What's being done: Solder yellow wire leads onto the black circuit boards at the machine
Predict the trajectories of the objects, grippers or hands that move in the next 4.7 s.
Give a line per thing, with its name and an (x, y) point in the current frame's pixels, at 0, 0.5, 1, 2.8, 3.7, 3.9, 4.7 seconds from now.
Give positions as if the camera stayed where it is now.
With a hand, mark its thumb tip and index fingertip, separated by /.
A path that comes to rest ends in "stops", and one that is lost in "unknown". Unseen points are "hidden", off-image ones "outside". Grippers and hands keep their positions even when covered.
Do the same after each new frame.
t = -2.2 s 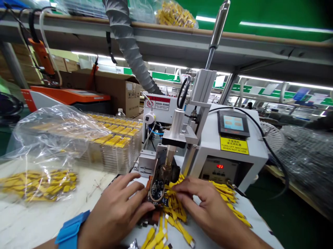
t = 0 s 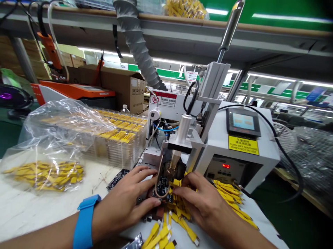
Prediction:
black circuit board: hidden hidden hidden (119, 181) (162, 187) (163, 190) (164, 191)
yellow wire lead: hidden hidden hidden hidden (181, 188) (176, 190) (175, 193)
left hand: (156, 199)/(164, 182) (156, 199)/(165, 183) (154, 201)/(162, 181) (106, 189)/(128, 174) (163, 200)/(169, 168) (157, 199)/(170, 178) (156, 200)/(171, 190)
right hand: (184, 193)/(172, 193) (186, 193)/(173, 195) (185, 193)/(171, 193) (232, 194)/(225, 201) (189, 189)/(178, 192) (185, 193)/(172, 190) (188, 195)/(170, 193)

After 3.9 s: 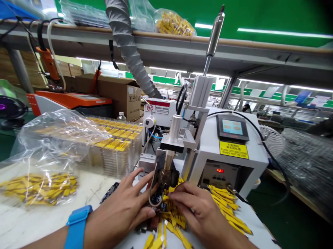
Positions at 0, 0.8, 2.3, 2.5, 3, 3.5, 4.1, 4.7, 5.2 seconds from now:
left hand: (152, 208)/(165, 186) (151, 209)/(166, 198) (151, 207)/(168, 198) (151, 207)/(168, 198) (151, 206)/(166, 196) (152, 209)/(160, 191) (152, 209)/(162, 193) (151, 209)/(160, 192) (151, 209)/(158, 190)

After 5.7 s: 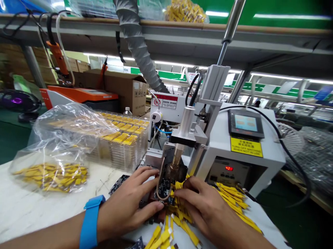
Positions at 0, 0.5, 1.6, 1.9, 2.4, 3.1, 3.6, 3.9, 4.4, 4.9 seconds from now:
black circuit board: (164, 192) (163, 194) (164, 194) (163, 194) (163, 193) (164, 193) (163, 197) (161, 201) stops
yellow wire lead: (176, 195) (177, 195) (182, 196) (182, 196) (182, 196) (182, 196) (182, 200) (180, 205) stops
yellow wire lead: hidden hidden hidden hidden hidden hidden (201, 189) (188, 186) (177, 194) (177, 194)
left hand: (158, 203)/(168, 183) (159, 206)/(166, 182) (160, 202)/(172, 185) (159, 201)/(167, 184) (160, 201)/(170, 184) (159, 201)/(167, 184) (158, 208)/(166, 191) (157, 212)/(167, 194) (159, 210)/(169, 191) (158, 212)/(165, 188)
right hand: (187, 199)/(173, 197) (184, 197)/(174, 199) (202, 184)/(198, 190) (204, 197)/(199, 203) (200, 201)/(190, 197) (202, 202)/(197, 206) (198, 185)/(197, 191) (190, 189)/(185, 194) (185, 196)/(174, 194) (185, 199)/(174, 196)

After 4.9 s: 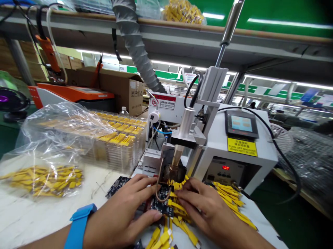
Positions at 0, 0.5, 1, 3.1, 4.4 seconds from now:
black circuit board: hidden hidden hidden (119, 187) (162, 203)
left hand: (158, 214)/(164, 189) (158, 214)/(166, 190) (158, 213)/(167, 189) (121, 185)/(130, 180) (156, 215)/(162, 172)
right hand: (184, 200)/(173, 197) (185, 199)/(172, 196) (185, 197)/(172, 196) (176, 225)/(166, 221) (184, 194)/(174, 195)

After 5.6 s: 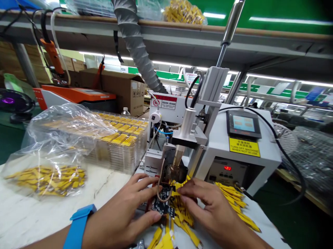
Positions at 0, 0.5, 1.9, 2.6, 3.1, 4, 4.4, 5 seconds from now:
black circuit board: (163, 204) (163, 204) (163, 205) (163, 203) (162, 202) (164, 196) stops
yellow wire lead: hidden hidden hidden hidden hidden (203, 197) (178, 194) (177, 197)
left hand: (158, 214)/(166, 191) (158, 214)/(167, 188) (157, 215)/(167, 187) (156, 212)/(165, 186) (150, 204)/(154, 206) (158, 205)/(167, 187) (159, 204)/(170, 190) (162, 205)/(173, 198)
right hand: (185, 196)/(175, 197) (188, 199)/(174, 196) (187, 199)/(175, 198) (196, 192)/(184, 193) (223, 200)/(221, 210) (202, 196)/(194, 201) (186, 198)/(174, 195) (189, 201)/(172, 196)

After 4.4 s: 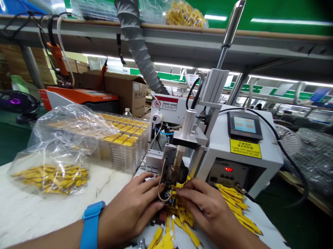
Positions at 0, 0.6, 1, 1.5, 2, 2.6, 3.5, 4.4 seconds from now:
left hand: (159, 203)/(170, 190) (163, 205)/(173, 197) (163, 205)/(174, 197) (161, 204)/(179, 197) (161, 202)/(177, 197) (162, 201)/(175, 200) (160, 203)/(176, 199) (159, 203)/(169, 186)

